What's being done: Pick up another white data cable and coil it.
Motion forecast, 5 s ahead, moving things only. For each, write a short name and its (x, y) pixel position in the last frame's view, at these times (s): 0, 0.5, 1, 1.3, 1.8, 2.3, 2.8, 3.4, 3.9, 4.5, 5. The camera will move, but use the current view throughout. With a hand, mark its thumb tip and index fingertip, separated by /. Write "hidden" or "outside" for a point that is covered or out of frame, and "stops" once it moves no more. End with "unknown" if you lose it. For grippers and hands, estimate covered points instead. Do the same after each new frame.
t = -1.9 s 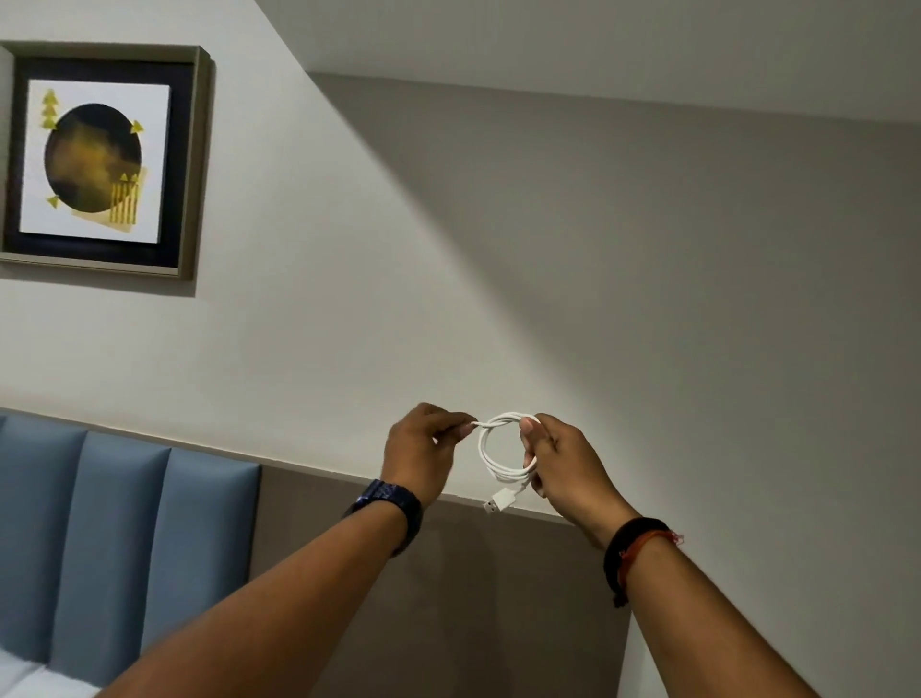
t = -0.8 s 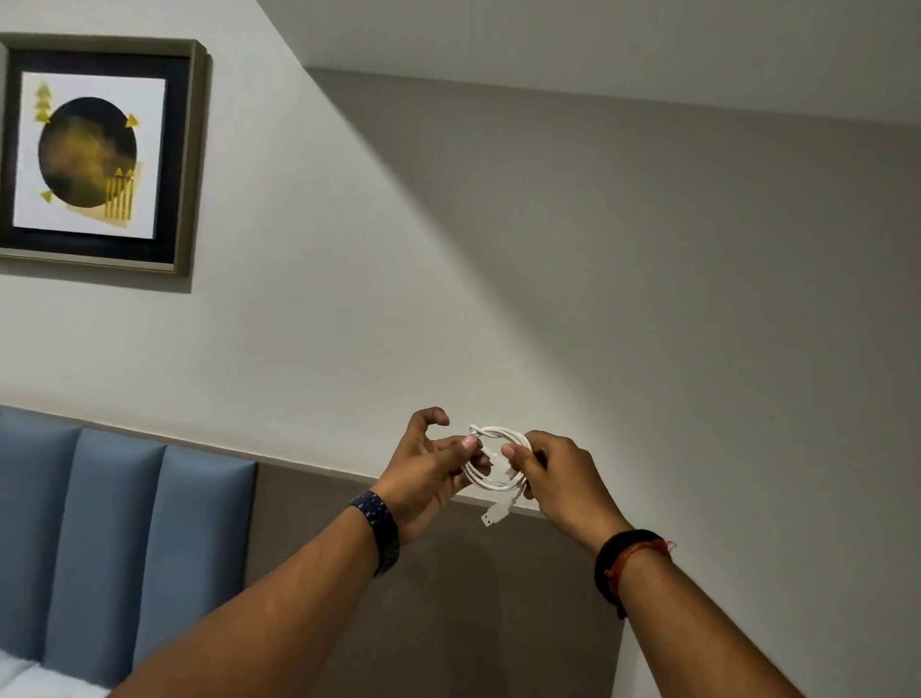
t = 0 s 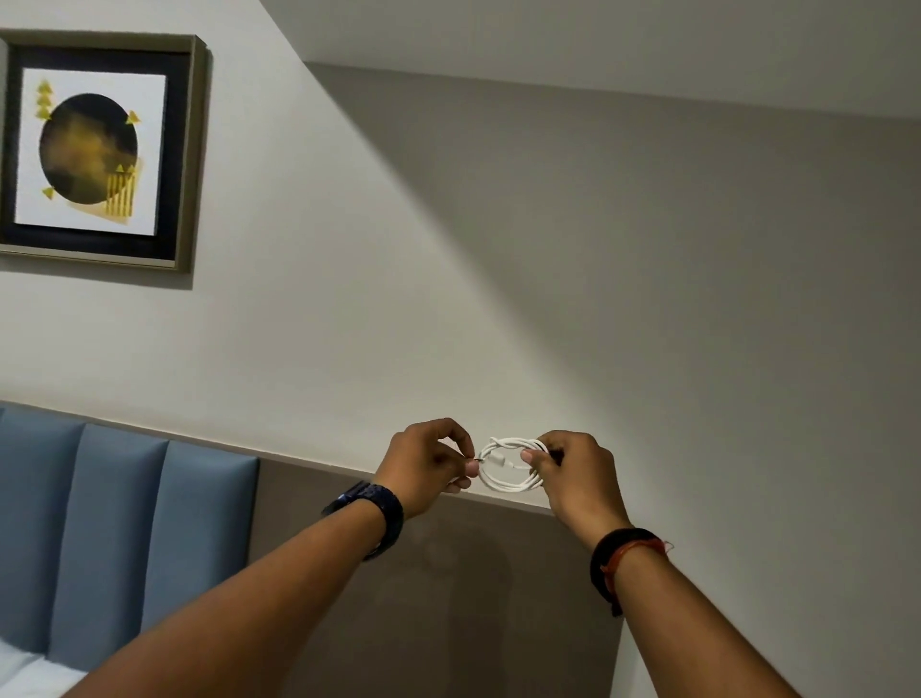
white coiled data cable: (511, 465) (502, 466) (501, 461) (495, 471) (493, 473) (503, 469) (502, 477) (512, 482) (502, 482) (505, 533) (556, 661)
left hand: (469, 463)/(469, 456) (462, 455)/(469, 456) (466, 451)/(478, 455) (466, 462)/(492, 461) (467, 426)/(478, 466) (477, 426)/(495, 462) (481, 445)/(482, 478) (494, 476)/(499, 490) (484, 476)/(495, 484) (487, 516)/(487, 513) (539, 651)/(538, 650)
right hand: (525, 447)/(528, 466) (514, 458)/(509, 470) (490, 473)/(499, 461) (499, 497)/(487, 474) (499, 494)/(506, 478) (518, 480)/(515, 467) (521, 479)/(513, 473) (532, 472)/(516, 459) (521, 475)/(508, 471) (514, 554)/(525, 535) (585, 677)/(578, 662)

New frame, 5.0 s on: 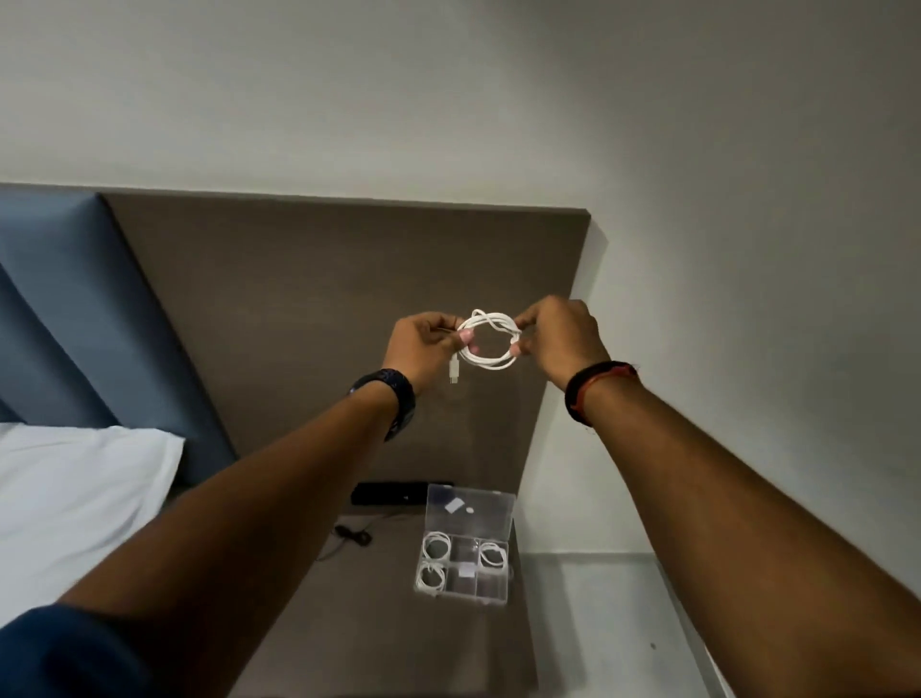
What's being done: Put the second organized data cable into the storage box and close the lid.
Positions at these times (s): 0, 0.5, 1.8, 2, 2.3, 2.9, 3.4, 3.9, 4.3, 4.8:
white coiled data cable: (488, 340) (480, 478) (462, 566) (461, 568) (460, 571) (460, 575) (455, 585) stops
left hand: (470, 334)/(469, 334) (470, 476)/(471, 477) (450, 567)/(448, 561) (448, 568)/(450, 563) (446, 571)/(446, 571) (444, 578)/(448, 570) (446, 582)/(451, 577) (447, 595)/(445, 581) (445, 591)/(449, 574) (437, 512)/(426, 483)
right hand: (518, 348)/(511, 337) (499, 476)/(490, 471) (474, 562)/(480, 550) (475, 564)/(478, 551) (472, 568)/(476, 551) (469, 576)/(472, 558) (460, 581)/(458, 579) (467, 594)/(462, 588) (467, 594)/(463, 588) (488, 521)/(511, 497)

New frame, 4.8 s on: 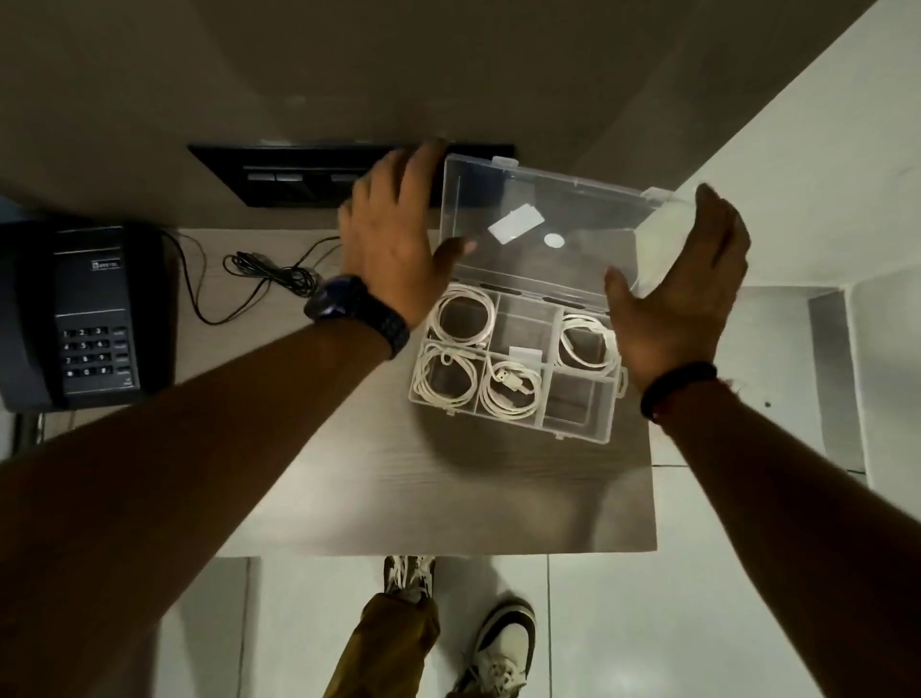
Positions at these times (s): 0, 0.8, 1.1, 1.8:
clear plastic storage box with hinged lid: (530, 324) (520, 353) (518, 347) (519, 277)
left hand: (464, 240)/(432, 153) (448, 463)/(467, 383) (454, 409)/(471, 372) (465, 367)/(480, 305)
right hand: (607, 265)/(692, 199) (564, 468)/(567, 400) (559, 421)/(566, 380) (546, 379)/(570, 300)

